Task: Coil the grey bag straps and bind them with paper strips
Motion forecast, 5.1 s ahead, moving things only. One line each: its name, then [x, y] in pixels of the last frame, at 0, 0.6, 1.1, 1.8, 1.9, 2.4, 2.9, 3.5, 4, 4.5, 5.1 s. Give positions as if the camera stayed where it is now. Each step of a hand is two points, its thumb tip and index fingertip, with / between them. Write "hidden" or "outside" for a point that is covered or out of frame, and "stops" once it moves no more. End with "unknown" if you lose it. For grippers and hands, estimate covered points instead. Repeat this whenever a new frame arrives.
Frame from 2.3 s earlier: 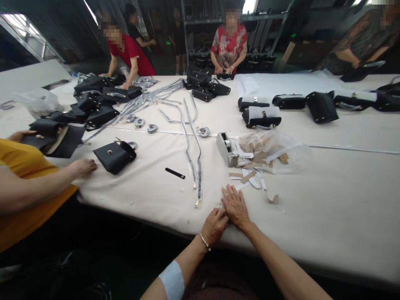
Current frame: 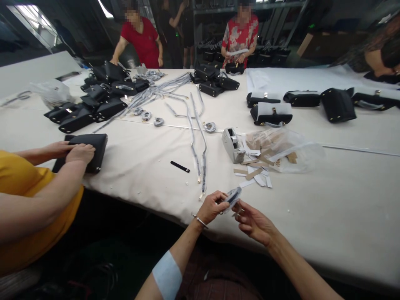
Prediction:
coiled grey bag strap: [233, 197] [234, 199] [238, 194] [239, 193] [240, 194] [240, 197] [229, 184] [217, 177] [217, 164] stops
white paper strip: [236, 206] [235, 208] [234, 201] [236, 199] [237, 199] [236, 201] [225, 189] [212, 181] [213, 168] [212, 166] [213, 163]
left hand: [229, 205]/[229, 206] [230, 206]/[231, 205] [234, 203]/[235, 203] [237, 206]/[232, 197] [240, 205]/[230, 191] [233, 201]/[235, 201] [218, 190]/[226, 192] [212, 183]/[211, 183] [215, 171]/[212, 169] [212, 167]/[211, 166] [213, 163]/[212, 162]
right hand: [237, 203]/[236, 203] [236, 209]/[235, 205] [237, 203]/[235, 199] [241, 197]/[240, 199] [242, 197]/[241, 199] [237, 203]/[236, 204] [225, 189]/[225, 189] [213, 182]/[214, 182] [217, 168]/[217, 171] [240, 147]/[240, 151] [246, 160]/[247, 164]

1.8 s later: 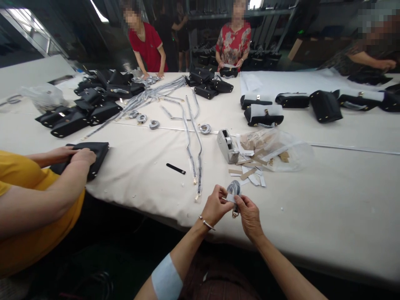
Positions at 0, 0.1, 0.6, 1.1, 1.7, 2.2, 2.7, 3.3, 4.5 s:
coiled grey bag strap: [234, 193] [234, 194] [234, 196] [223, 184] [212, 178] [211, 165] [210, 165] [211, 163] [193, 166]
white paper strip: [231, 198] [231, 199] [230, 201] [218, 189] [204, 180] [206, 167] [207, 165] [206, 162] [189, 170]
left hand: [232, 205]/[227, 197] [234, 204]/[225, 191] [228, 201]/[230, 201] [212, 190]/[220, 192] [206, 184]/[206, 184] [209, 172]/[207, 170] [207, 168]/[205, 167] [207, 164]/[206, 164] [192, 175]/[191, 171]
right hand: [235, 196]/[234, 198] [236, 196]/[235, 199] [231, 203]/[231, 204] [219, 189]/[220, 189] [207, 182]/[208, 183] [211, 169]/[211, 172] [234, 148]/[234, 152] [240, 160]/[241, 165] [192, 171]/[196, 176]

